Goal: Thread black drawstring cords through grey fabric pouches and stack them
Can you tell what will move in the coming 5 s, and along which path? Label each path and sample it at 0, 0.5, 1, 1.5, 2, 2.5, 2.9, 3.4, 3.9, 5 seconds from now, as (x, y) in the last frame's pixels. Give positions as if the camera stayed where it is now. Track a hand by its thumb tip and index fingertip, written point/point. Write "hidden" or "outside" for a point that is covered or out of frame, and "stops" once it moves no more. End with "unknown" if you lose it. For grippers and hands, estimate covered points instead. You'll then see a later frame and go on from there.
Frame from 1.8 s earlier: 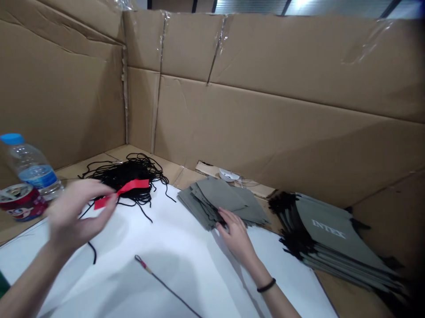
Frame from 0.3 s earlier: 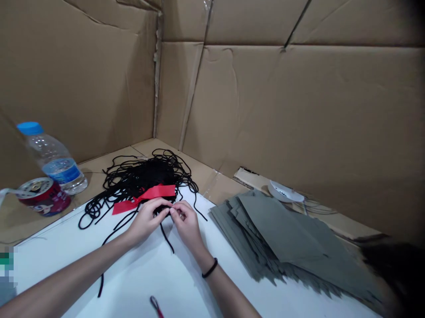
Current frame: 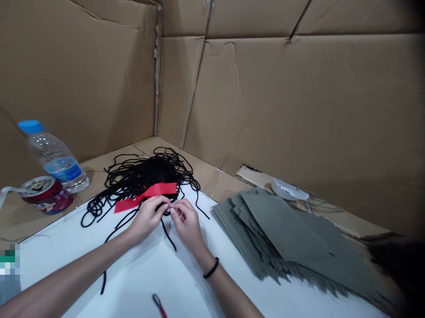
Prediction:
left hand: (167, 203)/(171, 207) (171, 209)/(176, 205) (170, 208)/(173, 209) (168, 207)/(170, 210) (168, 210)/(174, 203) (162, 198)/(165, 192) (163, 203)/(170, 196) (158, 198)/(166, 198) (158, 196)/(165, 194) (160, 205)/(162, 210)
right hand: (172, 208)/(169, 211) (174, 207)/(170, 208) (174, 207)/(171, 213) (174, 207)/(170, 211) (170, 209)/(167, 209) (171, 217)/(167, 206) (168, 212)/(166, 213) (175, 217)/(173, 216) (167, 219)/(162, 219) (188, 216)/(183, 218)

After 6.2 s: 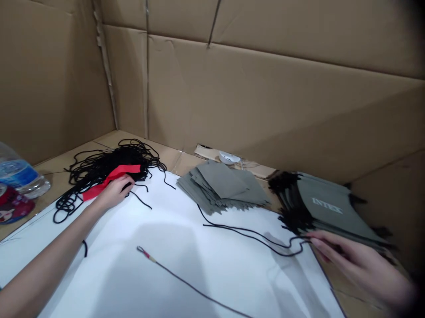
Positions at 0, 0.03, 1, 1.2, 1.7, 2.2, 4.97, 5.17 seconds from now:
black drawstring cord: (256, 238) (255, 240) (271, 291) (276, 258) (214, 264) (196, 264) (238, 240) (238, 239)
black drawstring cord: (251, 231) (250, 231) (315, 289) (312, 270) (244, 267) (220, 253) (236, 235) (236, 235)
left hand: (133, 185)/(135, 186) (134, 185)/(136, 185) (270, 254)/(276, 230) (313, 265)/(312, 260) (245, 248)/(228, 252) (215, 240)/(205, 245) (175, 200)/(175, 199) (176, 202)/(176, 201)
right hand: (311, 240)/(305, 240) (309, 240)/(303, 239) (337, 235)/(315, 232) (333, 240)/(311, 236) (270, 260)/(264, 261) (239, 254)/(233, 253) (330, 285)/(324, 284) (333, 284)/(329, 283)

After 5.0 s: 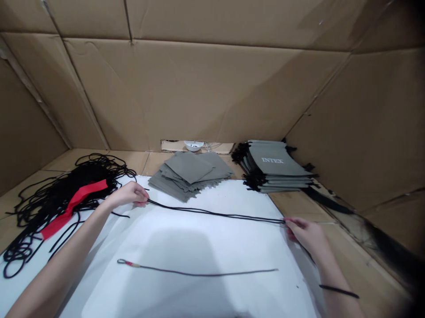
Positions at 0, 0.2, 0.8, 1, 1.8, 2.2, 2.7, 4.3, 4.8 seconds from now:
wire threading tool with red tip: (198, 275) (198, 275) (198, 275) (199, 279) (225, 266) (227, 252) (240, 245) hidden hidden
grey INTEX fabric pouch: (189, 166) (189, 166) (192, 166) (193, 166) (121, 259) outside (134, 287) (135, 280) (135, 280)
left hand: (148, 201)/(148, 200) (149, 202)/(149, 202) (187, 184)/(192, 178) (191, 175)/(193, 177) (119, 206)/(116, 209) (127, 315)/(153, 272) (158, 236)/(160, 224) (164, 233)/(167, 223) (165, 233)/(167, 224)
right hand: (286, 220)/(283, 222) (287, 219)/(286, 220) (204, 264)/(203, 253) (198, 272)/(197, 267) (215, 254)/(213, 260) (221, 243)/(223, 252) (230, 237)/(236, 246) unknown

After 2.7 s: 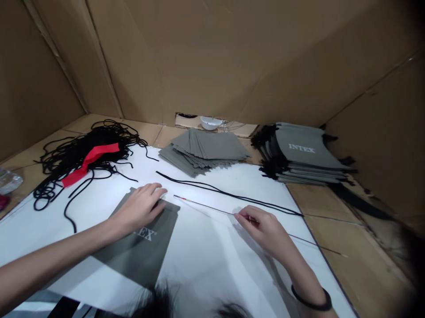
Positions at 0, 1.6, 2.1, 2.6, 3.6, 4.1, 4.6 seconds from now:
wire threading tool with red tip: (249, 219) hidden hidden (231, 211) (237, 218) (233, 216) (233, 216)
grey INTEX fabric pouch: (138, 237) (140, 232) (140, 232) (140, 232) (141, 233) (144, 230) (144, 230)
left hand: (164, 201)/(167, 192) (170, 198)/(173, 192) (170, 199)/(174, 193) (167, 186)/(167, 188) (170, 208)/(178, 202) stops

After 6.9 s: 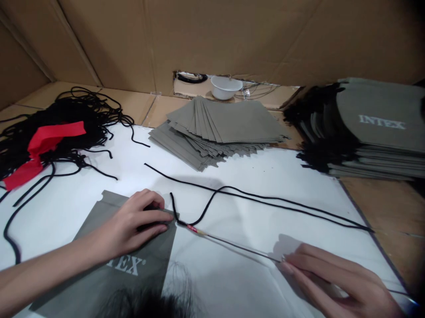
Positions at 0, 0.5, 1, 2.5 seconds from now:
wire threading tool with red tip: (272, 259) hidden hidden (262, 257)
left hand: (161, 223)/(175, 220) (161, 223)/(174, 219) (161, 223)/(174, 219) (161, 221)/(175, 208)

